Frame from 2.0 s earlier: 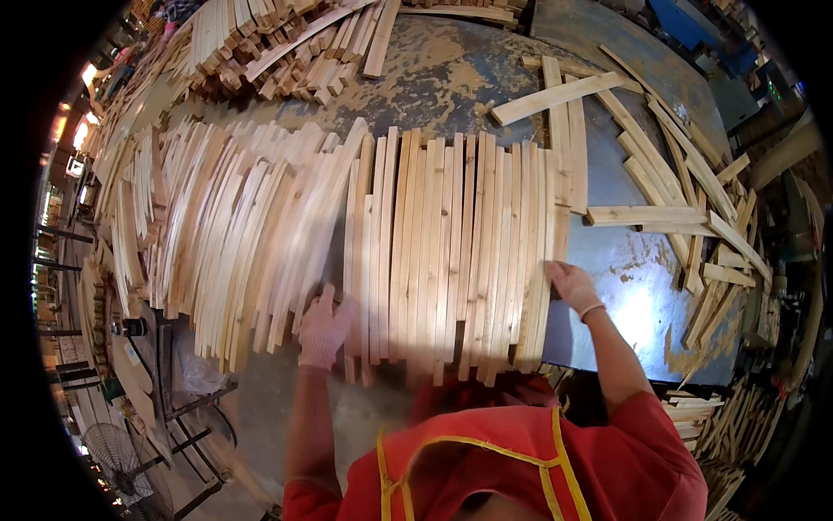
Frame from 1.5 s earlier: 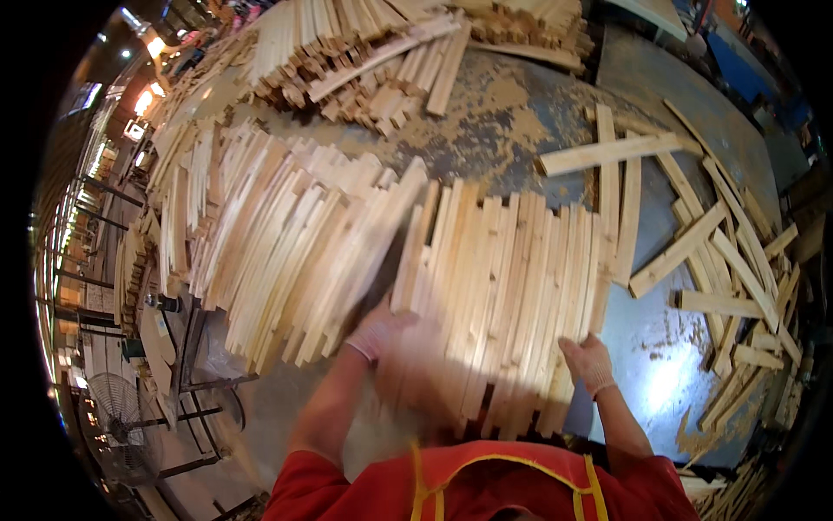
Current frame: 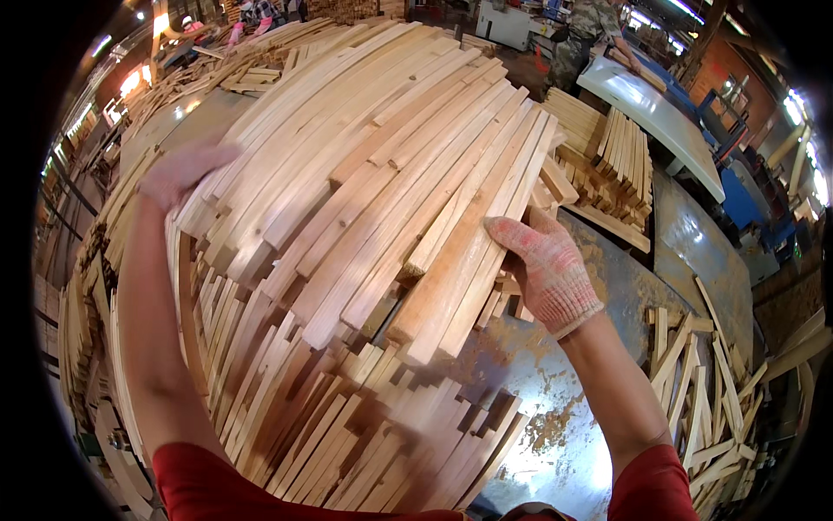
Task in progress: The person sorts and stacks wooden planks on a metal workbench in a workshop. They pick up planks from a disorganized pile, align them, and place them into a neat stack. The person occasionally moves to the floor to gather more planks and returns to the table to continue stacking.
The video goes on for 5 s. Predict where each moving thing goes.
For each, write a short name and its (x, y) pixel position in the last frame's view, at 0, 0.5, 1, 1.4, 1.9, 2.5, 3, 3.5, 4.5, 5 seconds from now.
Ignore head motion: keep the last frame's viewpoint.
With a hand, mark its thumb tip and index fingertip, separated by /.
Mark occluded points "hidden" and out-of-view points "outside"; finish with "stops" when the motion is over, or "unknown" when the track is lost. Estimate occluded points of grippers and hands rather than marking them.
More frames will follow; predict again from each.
wide bundle of wooden planks: (371, 189) (352, 134) (398, 102) stops
wooden plank: hidden hidden (689, 372) (681, 379) (624, 463) (585, 510) outside hidden hidden hidden
wooden plank: hidden hidden hidden (682, 410) (686, 419) (585, 475) (482, 493) hidden hidden hidden
wooden plank: hidden hidden hidden (700, 446) (700, 446) (700, 446) (700, 446) (700, 446) (602, 498) outside
left hand: (237, 145)/(237, 127) (199, 118)/(201, 113) (186, 225)/(180, 198) (314, 395)/(295, 347) (551, 477)/(554, 441) (523, 520)/(514, 491) outside (548, 496)/(554, 465) outside/(540, 506) outside/(435, 519)
right hand: (490, 214)/(493, 212) (402, 155)/(418, 181) (499, 284)/(494, 245) (637, 402)/(651, 399) (648, 438)/(657, 429) (577, 503)/(576, 480) (478, 508)/(484, 486) (655, 458)/(662, 446) outside (625, 486)/(639, 473)

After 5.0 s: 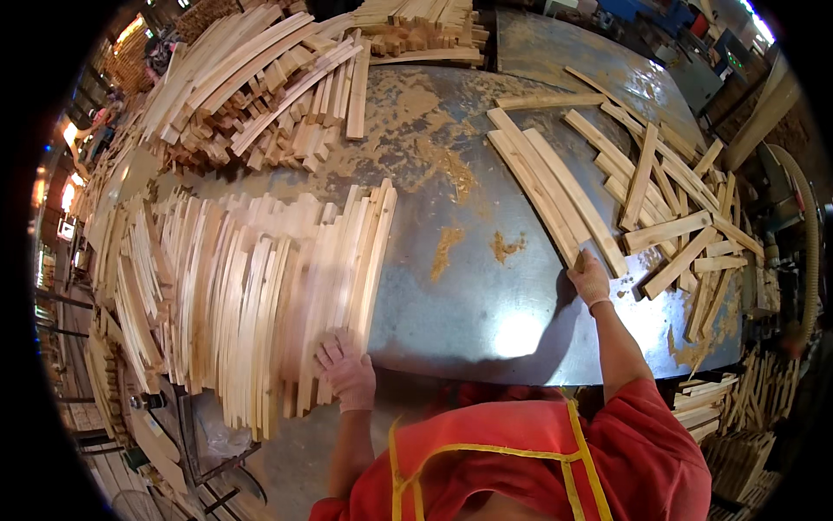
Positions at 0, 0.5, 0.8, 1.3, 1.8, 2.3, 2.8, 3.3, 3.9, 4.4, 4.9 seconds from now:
wooden plank: (536, 195) (436, 241) (456, 213) (475, 230) (368, 284) hidden hidden hidden hidden hidden hidden
wooden plank: (579, 198) (579, 198) (577, 145) (554, 182) (418, 287) hidden hidden hidden hidden hidden hidden
wooden plank: hidden (640, 216) (640, 216) (640, 216) (644, 286) (560, 234) (560, 231) (422, 303) hidden hidden hidden
wooden plank: hidden (588, 192) (588, 192) (588, 192) (588, 192) (579, 206) (533, 221) (405, 290) hidden hidden hidden
wooden plank: hidden hidden hidden (585, 152) (585, 152) (585, 152) (585, 152) (585, 152) (556, 219) (527, 253) (407, 295)
wooden plank: hidden hidden hidden hidden hidden hidden (687, 230) (687, 230) (689, 234) (597, 281) (547, 250)
left hand: (369, 355)/(337, 330) (452, 300)/(437, 276) (440, 253)/(427, 252) (483, 264)/(463, 266) (387, 344)/(361, 317) (518, 328)/(498, 291) (511, 308)/(492, 289) (411, 350)/(388, 325) (557, 301)/(541, 266) (533, 326)/(522, 305) (426, 366)/(403, 340)
right hand: (565, 273)/(577, 255) (524, 238)/(529, 208) (583, 234)/(588, 210) (525, 280)/(527, 265) (606, 289)/(625, 281) (611, 228)/(622, 218) (560, 300)/(555, 287) (533, 336)/(533, 319) (663, 245)/(669, 223) (610, 292)/(603, 258) (534, 242)/(531, 228)

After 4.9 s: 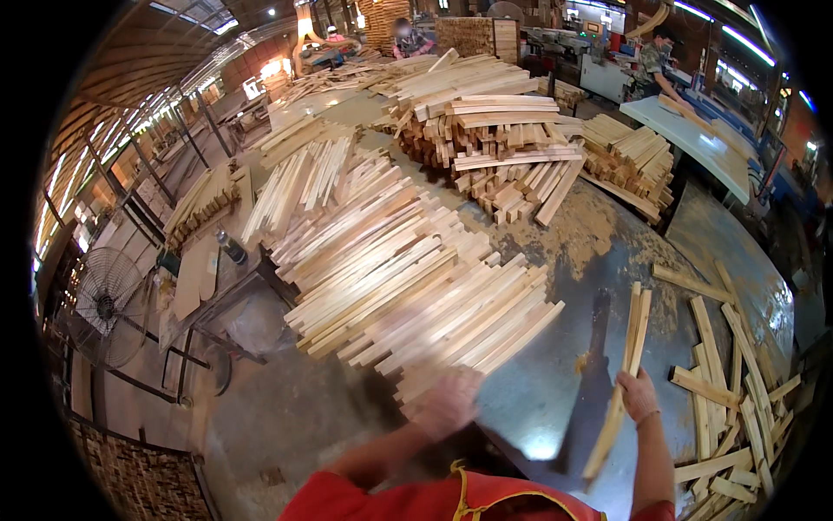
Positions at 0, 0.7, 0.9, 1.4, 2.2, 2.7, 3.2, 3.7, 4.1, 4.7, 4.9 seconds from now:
wooden plank: (622, 380) (556, 356) (542, 349) hidden hidden hidden hidden hidden hidden hidden hidden
wooden plank: (703, 387) (703, 387) (714, 387) (660, 409) (518, 366) hidden hidden hidden hidden hidden hidden
wooden plank: hidden (704, 468) (704, 468) (706, 456) (530, 370) (523, 368) hidden hidden hidden hidden hidden
wooden plank: hidden hidden hidden hidden (712, 425) (732, 426) (673, 440) (630, 407) (537, 378) hidden hidden
wooden plank: hidden hidden hidden hidden (706, 476) (706, 476) (695, 476) (607, 459) (530, 378) hidden hidden
wooden plank: hidden hidden hidden hidden hidden hidden (743, 444) (743, 444) (743, 444) (575, 455) (591, 456)
wooden plank: hidden hidden hidden hidden hidden hidden hidden (724, 410) (724, 410) (724, 410) (704, 393)
left hand: (475, 408)/(477, 377) (489, 404)/(501, 369) (490, 392)/(500, 355) (571, 440)/(590, 403) (467, 449)/(473, 422) (495, 449)/(510, 416) (578, 461)/(599, 430) (540, 457)/(542, 447) (479, 446)/(486, 414) (565, 468)/(588, 438) (571, 466)/(587, 440)
right hand: (615, 375)/(619, 366) (562, 381)/(566, 368) (668, 377)/(674, 367) (700, 441)/(710, 425) (531, 376)/(533, 382) (679, 417)/(683, 404) (700, 449)/(708, 446) (612, 461)/(621, 454) (510, 405)/(519, 401) (634, 446)/(645, 427) (694, 426)/(704, 408)

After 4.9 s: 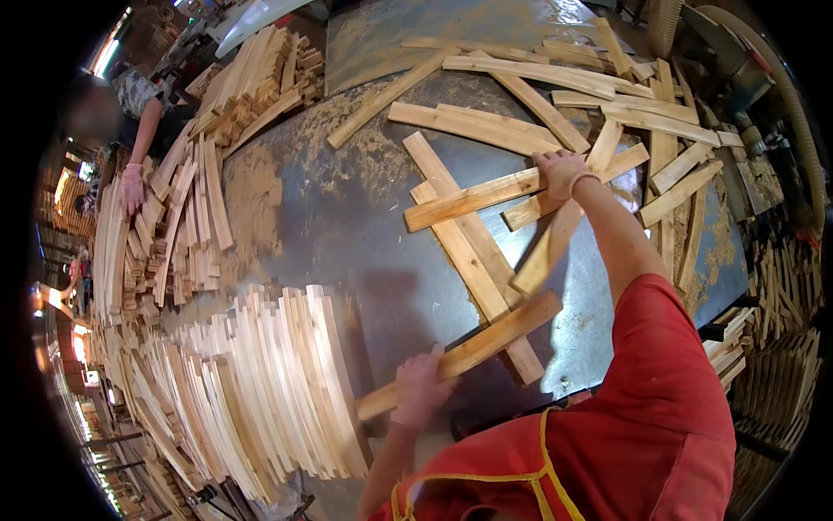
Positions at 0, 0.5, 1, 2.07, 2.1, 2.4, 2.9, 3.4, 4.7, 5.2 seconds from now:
wooden plank: (462, 354) (347, 400) hidden hidden hidden hidden hidden hidden hidden hidden
wooden plank: (482, 195) (381, 343) (360, 396) (336, 405) (334, 409) hidden hidden hidden hidden hidden
wooden plank: (469, 274) (469, 274) (466, 278) (381, 333) (373, 338) (376, 346) hidden hidden hidden hidden
wooden plank: (566, 215) (566, 215) (566, 215) (448, 331) (441, 341) (370, 377) (371, 383) (371, 383) hidden hidden
wooden plank: (456, 208) (456, 208) (456, 208) (456, 208) (456, 208) (456, 208) (433, 295) (409, 303) hidden hidden
wooden plank: hidden hidden hidden hidden hidden hidden (543, 174) (543, 190) (533, 323) (410, 379)
wooden plank: hidden hidden hidden hidden hidden hidden (590, 210) (590, 210) (614, 245) (464, 382)
left hand: (455, 383)/(439, 352) (365, 416)/(343, 396) (398, 432)/(376, 408) (406, 420)/(379, 405) (400, 424)/(371, 409) (404, 429)/(373, 411) (460, 401)/(421, 375) (454, 393)/(419, 368) (493, 404)/(471, 375) (432, 437)/(420, 423)
right hand: (541, 196)/(532, 168) (495, 263)/(485, 219) (459, 361)/(451, 330) (448, 329)/(445, 293) (441, 338)/(439, 304) (389, 391)/(389, 372) (471, 349)/(476, 318) (468, 223)/(475, 198) (602, 220)/(600, 221) (459, 383)/(470, 354)

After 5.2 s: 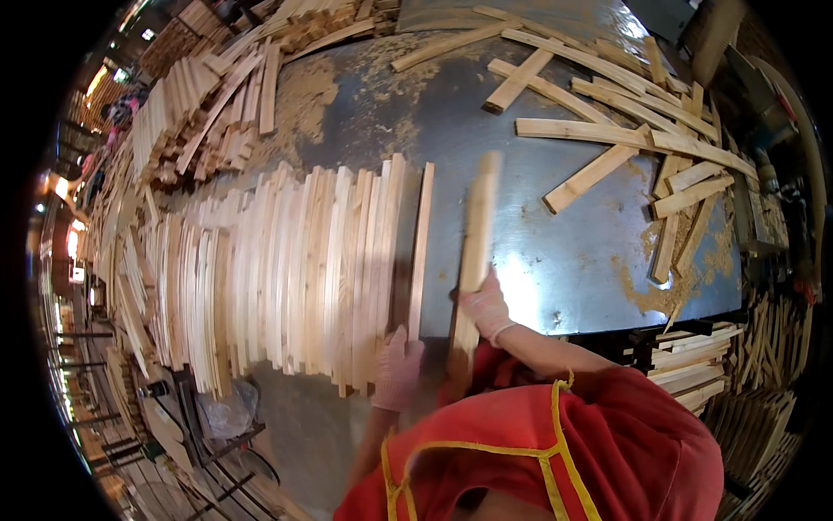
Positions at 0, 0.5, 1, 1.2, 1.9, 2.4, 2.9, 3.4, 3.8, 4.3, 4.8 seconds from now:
wooden plank: (420, 254) (393, 249) hidden hidden hidden hidden hidden hidden hidden hidden hidden
wooden plank: (474, 267) (414, 253) hidden hidden hidden hidden hidden hidden hidden hidden hidden
wooden plank: (586, 132) (586, 132) (589, 224) (568, 253) (500, 298) (412, 264) (366, 271) (209, 314) hidden hidden hidden
wooden plank: hidden (596, 125) (596, 125) (578, 143) (561, 251) (430, 260) (418, 257) hidden hidden hidden hidden
wooden plank: (596, 172) (596, 172) (596, 172) (596, 172) (596, 172) (596, 172) (549, 212) (501, 258) (425, 277) (418, 248) hidden
wooden plank: hidden hidden hidden hidden hidden hidden (535, 169) (535, 169) (535, 169) (609, 149) (459, 271)
left hand: (415, 340)/(407, 324) (416, 334)/(391, 301) (526, 305)/(515, 253) (546, 292)/(542, 246) (466, 388)/(459, 366) (416, 357)/(411, 355) (385, 323)/(386, 310) (240, 353)/(235, 349) (285, 324)/(260, 310) (428, 332)/(422, 302) (413, 332)/(384, 312)
right hand: (459, 291)/(476, 269) (547, 220)/(536, 187) (537, 219)/(525, 186) (576, 181)/(564, 151) (561, 236)/(556, 227) (442, 279)/(448, 271) (568, 214)/(550, 186) (505, 240)/(508, 231) (456, 281)/(453, 261) (590, 164)/(583, 137) (469, 193)/(477, 191)

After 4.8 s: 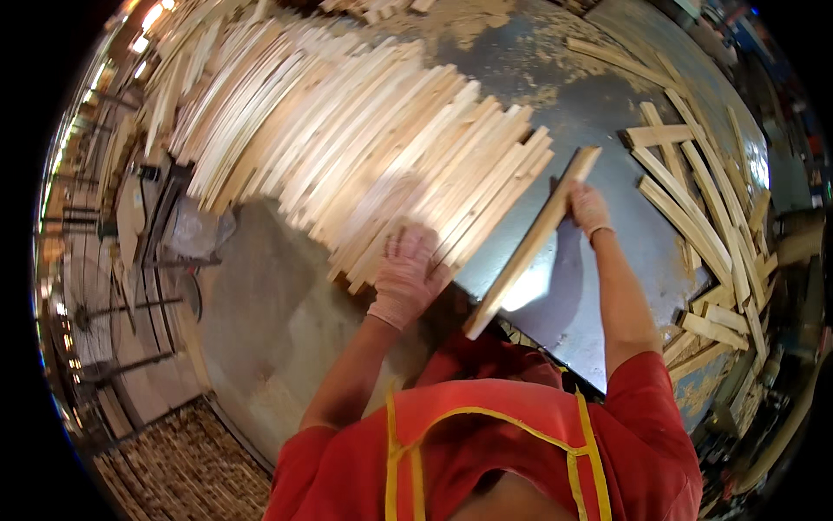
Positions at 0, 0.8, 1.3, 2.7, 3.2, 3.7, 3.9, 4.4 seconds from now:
bundle of wooden planks: hidden (511, 232) (561, 166) (469, 200) (467, 205) (472, 190) (456, 194) (415, 180)
wooden plank: hidden hidden hidden (443, 168) (281, 129) hidden hidden hidden
wooden plank: hidden hidden hidden hidden (493, 205) (517, 151) (422, 98) hidden
left hand: (437, 265)/(427, 229) (447, 227)/(426, 224) (533, 163)/(487, 121) (422, 234)/(423, 205) (267, 171)/(261, 144) (464, 196)/(461, 164) (385, 143)/(384, 116) (287, 208)/(271, 202)
right hand: (564, 187)/(568, 190) (560, 221)/(570, 212) (597, 179)/(601, 166) (454, 224)/(465, 199) (540, 131)/(551, 115) (565, 143)/(577, 124) (503, 229)/(530, 218) (465, 246)/(506, 229)

